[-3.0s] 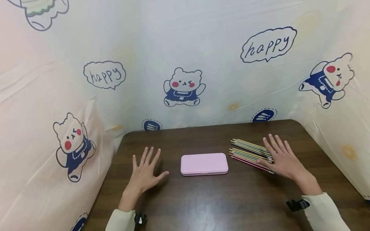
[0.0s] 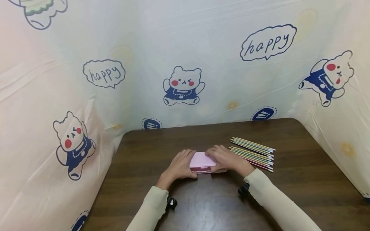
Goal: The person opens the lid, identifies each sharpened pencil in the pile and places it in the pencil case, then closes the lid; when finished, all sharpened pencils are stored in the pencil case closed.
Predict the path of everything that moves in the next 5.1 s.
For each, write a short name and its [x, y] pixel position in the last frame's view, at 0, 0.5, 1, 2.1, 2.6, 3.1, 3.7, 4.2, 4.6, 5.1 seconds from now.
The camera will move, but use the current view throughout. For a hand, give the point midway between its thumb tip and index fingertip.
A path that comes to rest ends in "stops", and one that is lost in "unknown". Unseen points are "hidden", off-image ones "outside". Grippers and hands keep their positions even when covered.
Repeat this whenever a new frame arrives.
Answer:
pink pencil case: [202, 162] [202, 162] [201, 159] [202, 153] stops
red striped pencil: [257, 166] [257, 166] [257, 166] [257, 166] [257, 166] [257, 166] [257, 166] [257, 166] [257, 166] [250, 164]
left hand: [192, 163] [185, 162] [179, 159] stops
right hand: [202, 163] [205, 160] [212, 149] [212, 135] [213, 133] [218, 130] [236, 133] [254, 144] [260, 157] [259, 171]

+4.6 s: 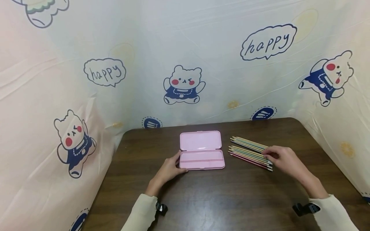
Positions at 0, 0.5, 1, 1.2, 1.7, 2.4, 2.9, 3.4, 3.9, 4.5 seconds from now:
red striped pencil: [250, 162] [250, 162] [250, 166] [251, 165] [250, 165] [246, 159] [233, 152] [215, 148] [206, 152] [203, 157]
right hand: [259, 156] [259, 170] [260, 172] [260, 172] [260, 171] [256, 164] [243, 154] [225, 148] [211, 150] [206, 155]

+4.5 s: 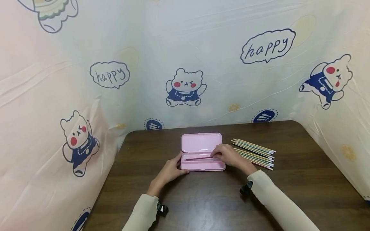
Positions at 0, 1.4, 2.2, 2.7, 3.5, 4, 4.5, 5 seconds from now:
right hand: [207, 157] [211, 154] [240, 146] [257, 156] [257, 165] [256, 165] [257, 164] [257, 161]

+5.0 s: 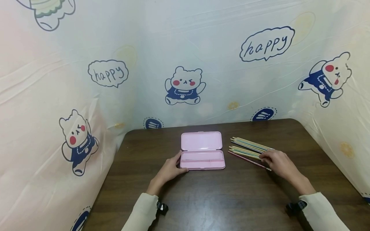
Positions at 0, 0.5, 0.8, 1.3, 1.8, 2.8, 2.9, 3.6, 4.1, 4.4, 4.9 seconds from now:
yellow striped pencil: [250, 155] [248, 150] [241, 144] [223, 142] [209, 145] [202, 158] stops
right hand: [256, 159] [253, 151] [244, 146] [227, 144] [214, 145] [206, 158] [206, 158] [211, 153] [230, 148] [242, 147] [258, 152]

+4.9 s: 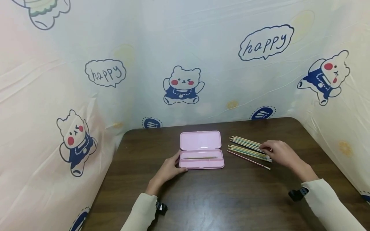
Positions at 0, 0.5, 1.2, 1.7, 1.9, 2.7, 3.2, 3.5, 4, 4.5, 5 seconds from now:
blue striped pencil: [249, 155] [249, 155] [249, 155] [248, 155] [248, 153] [242, 147] [225, 141] [214, 141] [205, 148] [202, 154] [201, 157]
right hand: [256, 151] [259, 158] [258, 160] [258, 159] [258, 159] [253, 150] [236, 144] [224, 143] [211, 147] [207, 153] [207, 155]

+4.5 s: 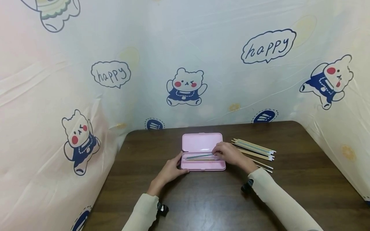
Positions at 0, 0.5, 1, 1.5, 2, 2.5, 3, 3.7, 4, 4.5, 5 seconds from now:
yellow striped pencil: hidden hidden hidden hidden [251, 153] [251, 153] [251, 154] [251, 154] [251, 154] [251, 152] [245, 147]
right hand: [208, 154] [209, 157] [212, 152] [231, 142] [253, 145] [262, 155] [262, 158] [261, 160] [261, 160] [262, 156] [255, 150]

